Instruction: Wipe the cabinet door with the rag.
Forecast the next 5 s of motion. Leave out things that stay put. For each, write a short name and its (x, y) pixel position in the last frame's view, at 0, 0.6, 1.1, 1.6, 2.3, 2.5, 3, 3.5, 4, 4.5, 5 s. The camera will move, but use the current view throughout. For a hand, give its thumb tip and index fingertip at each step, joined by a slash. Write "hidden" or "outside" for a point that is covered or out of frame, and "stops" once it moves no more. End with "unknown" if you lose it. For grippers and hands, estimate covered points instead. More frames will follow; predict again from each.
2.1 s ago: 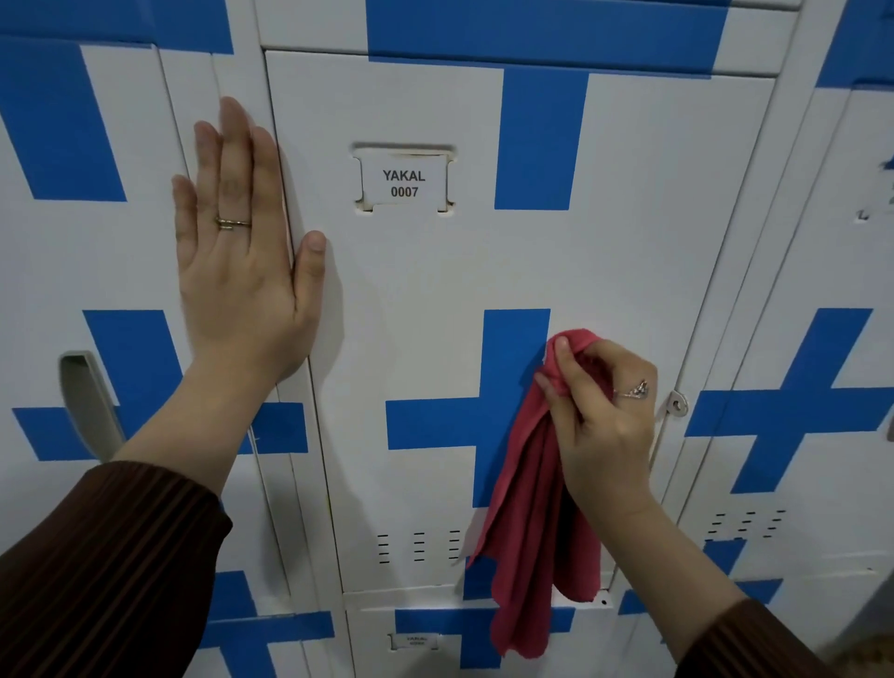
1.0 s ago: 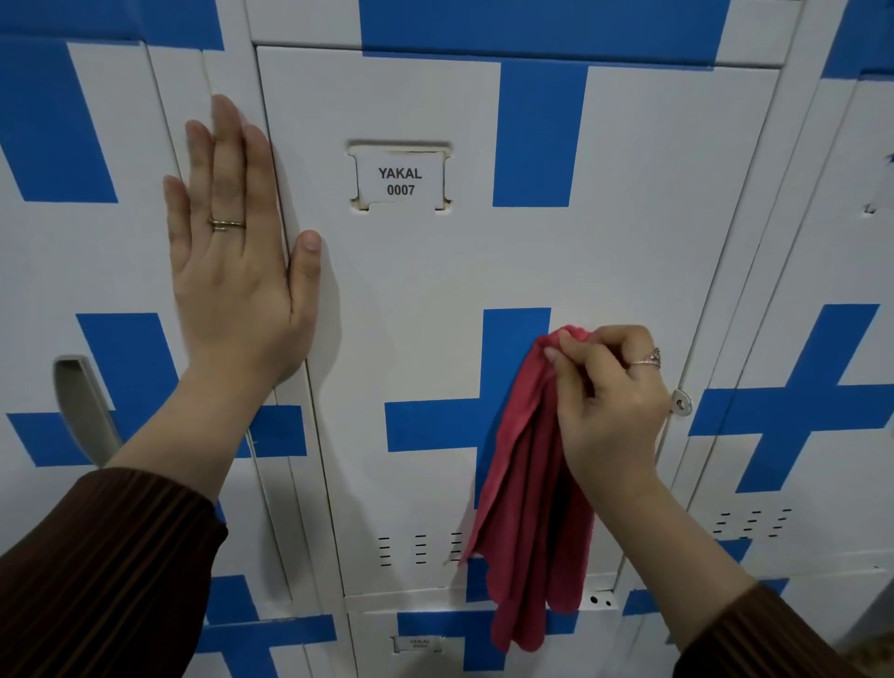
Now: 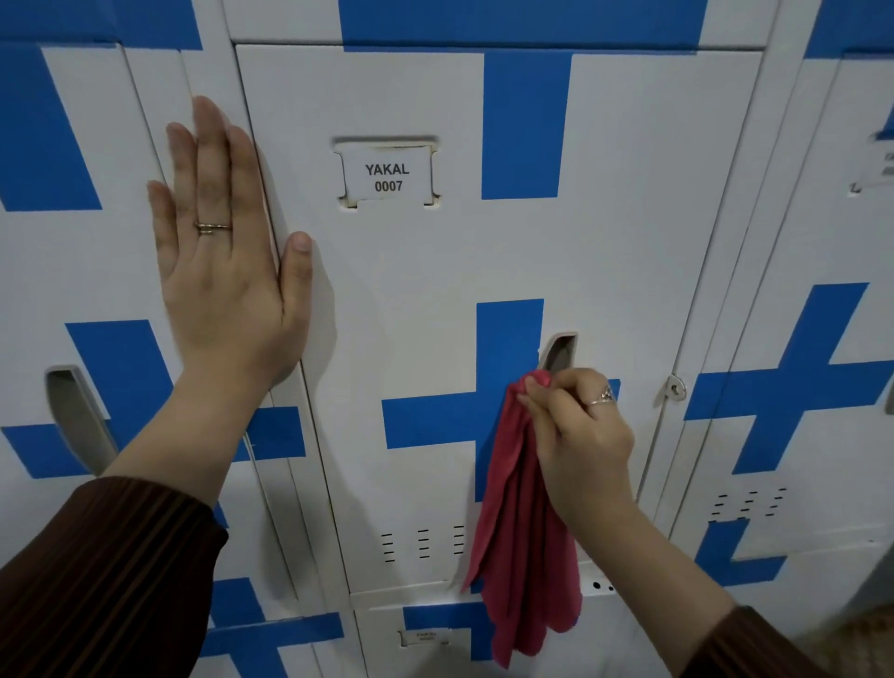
pink rag: (524, 520) (528, 487) (526, 477) (521, 499) (530, 558) (521, 524) (517, 538) (520, 568) (527, 568) (552, 565) (545, 570)
right hand: (532, 388)/(532, 397) (552, 345)/(552, 353) (560, 330)/(558, 339) (542, 364)/(543, 374) (532, 426)/(523, 431) (535, 400)/(539, 401) (532, 417)/(538, 407) (540, 442)/(541, 444) (542, 453)/(547, 440) (562, 458)/(558, 438) (564, 450)/(575, 445)

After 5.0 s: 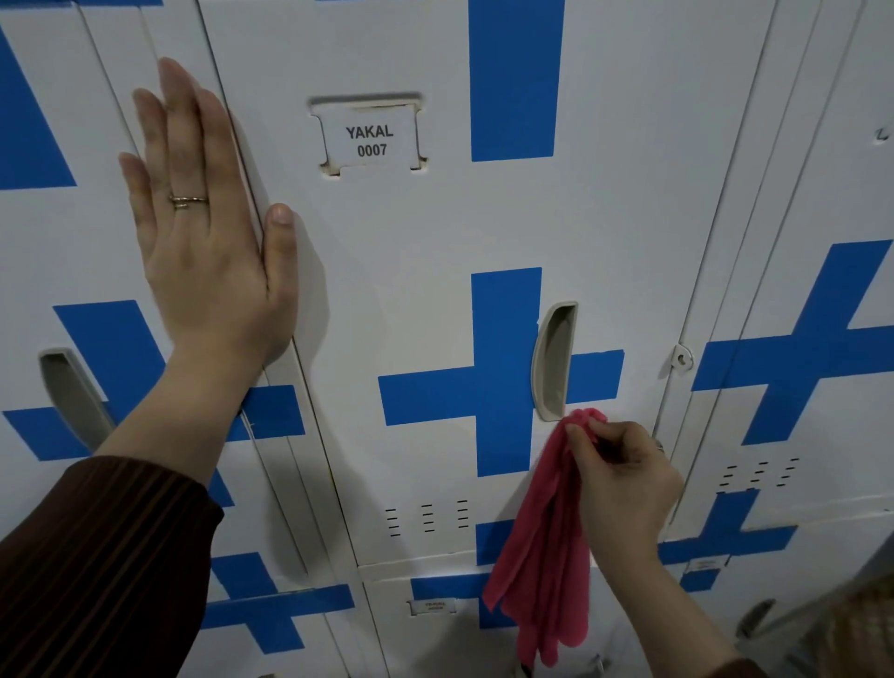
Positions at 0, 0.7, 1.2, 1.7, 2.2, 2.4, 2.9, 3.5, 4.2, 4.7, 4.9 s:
pink rag: (548, 542) (553, 520) (565, 482) (556, 473) (548, 458) (547, 482) (514, 493) (525, 531) (513, 516) (511, 485) (516, 517)
right hand: (566, 423)/(578, 418) (570, 398)/(569, 388) (587, 346)/(584, 341) (547, 323)/(535, 318) (563, 305)/(558, 302) (538, 332)/(536, 334) (536, 350)/(534, 349) (527, 408)/(527, 398) (519, 382)/(532, 368) (533, 344)/(534, 339) (533, 392)/(529, 394)

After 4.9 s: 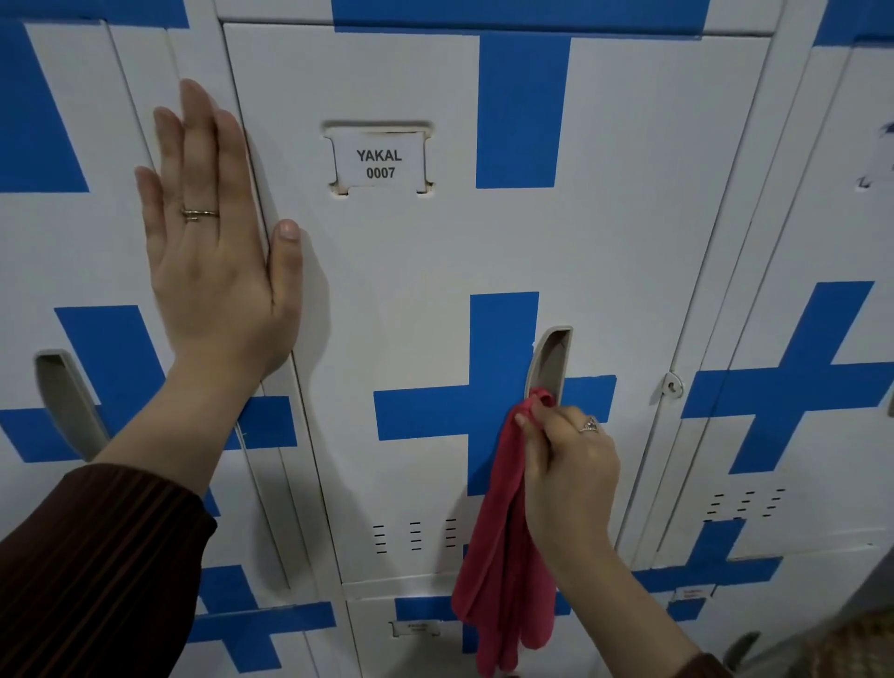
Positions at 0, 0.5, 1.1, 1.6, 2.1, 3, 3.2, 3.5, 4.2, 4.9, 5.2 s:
pink rag: (504, 538) (509, 499) (513, 526) (530, 561) (527, 558) (525, 558) (529, 559) (527, 566) (532, 564) (532, 563) (539, 562)
right hand: (526, 413)/(522, 414) (538, 346)/(532, 348) (522, 392)/(526, 388) (533, 438)/(537, 438) (529, 436)/(537, 423) (524, 453)/(541, 440) (525, 450)/(538, 441) (539, 446)/(544, 444) (533, 471)/(543, 448) (545, 445)/(542, 430) (560, 449)/(558, 438)

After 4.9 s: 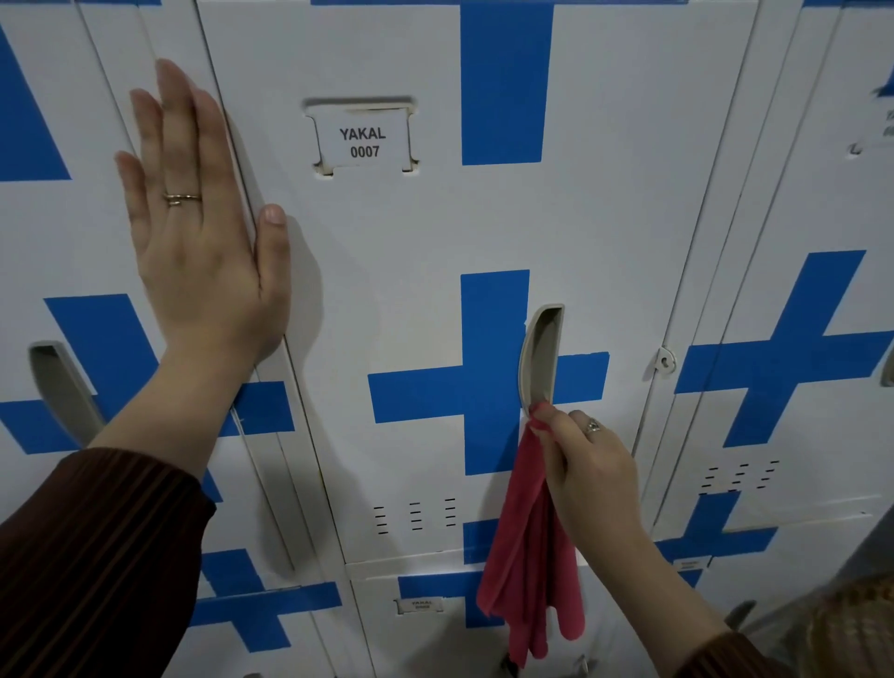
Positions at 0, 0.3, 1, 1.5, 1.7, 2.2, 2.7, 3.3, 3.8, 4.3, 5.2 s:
pink rag: (529, 538) (536, 537) (544, 473) (530, 481) (524, 519) (532, 536) (534, 535) (538, 524) (533, 536) (534, 539) (547, 528)
right hand: (540, 423)/(537, 409) (555, 426)/(553, 416) (563, 345)/(574, 321) (544, 363)/(537, 339) (537, 426)/(530, 385) (539, 434)/(539, 421) (534, 436)/(541, 425) (530, 423)/(535, 403) (535, 460)/(539, 436) (533, 450)/(538, 427) (566, 412)/(558, 386)

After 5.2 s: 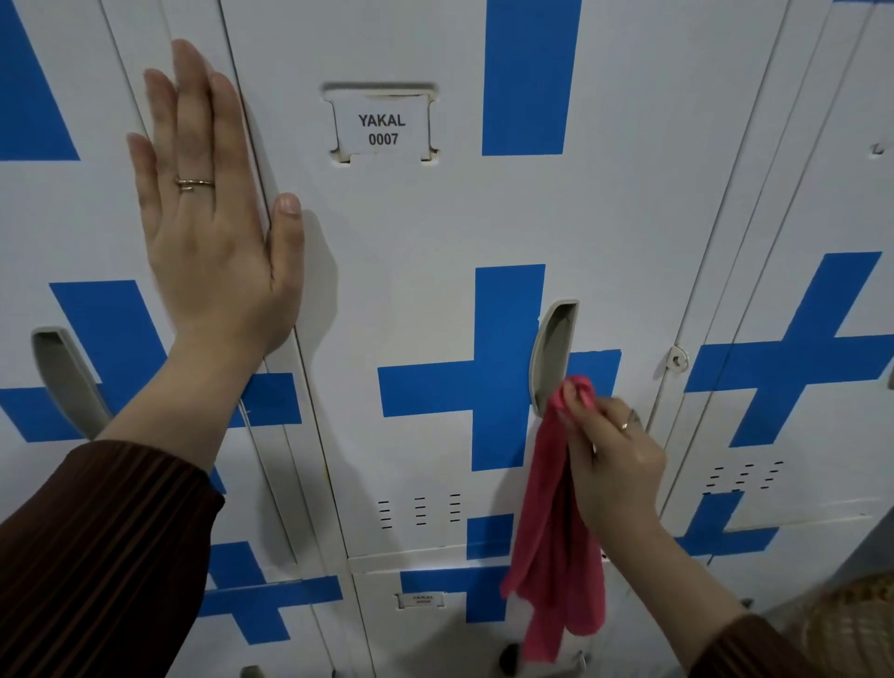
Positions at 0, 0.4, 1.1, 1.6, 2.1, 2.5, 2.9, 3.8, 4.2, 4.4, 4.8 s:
pink rag: (555, 524) (524, 528) (528, 536) (539, 527) (537, 526) (534, 531) (550, 551) (544, 535) (538, 531) (543, 539) (531, 529)
right hand: (575, 409)/(567, 383) (549, 454)/(546, 409) (559, 447)/(561, 447) (546, 429)/(543, 409) (549, 425)/(549, 413) (547, 454)/(549, 425) (574, 477)/(578, 461) (557, 445)/(561, 432) (551, 451)/(552, 428) (566, 455)/(568, 438) (537, 415)/(533, 399)

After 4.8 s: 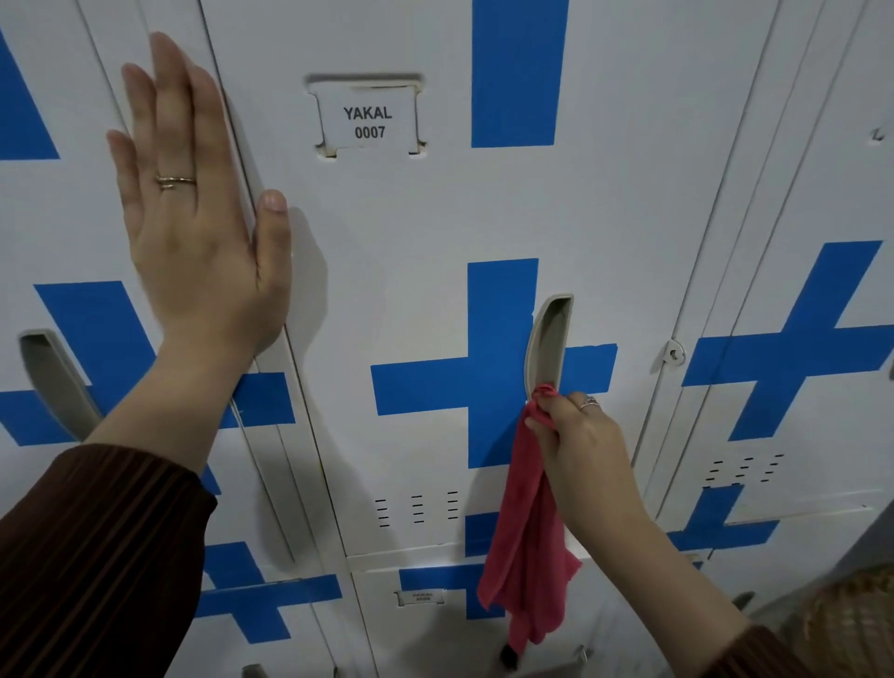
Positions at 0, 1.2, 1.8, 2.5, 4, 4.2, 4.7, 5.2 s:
pink rag: (528, 526) (542, 531) (547, 526) (542, 535) (651, 482) (687, 478) (663, 442) (649, 415)
left hand: (257, 170)/(181, 73) (246, 172)/(177, 80) (251, 172)/(183, 81) (250, 170)/(180, 84) (629, 451)/(629, 449) (618, 469)/(612, 476) (630, 383)/(617, 443) (549, 337)/(565, 337)
right hand: (533, 411)/(529, 395) (567, 457)/(559, 420) (556, 428)/(560, 416) (553, 429)/(555, 421) (649, 351)/(646, 340) (684, 336)/(684, 320) (726, 300)/(738, 283) (753, 278)/(760, 267)

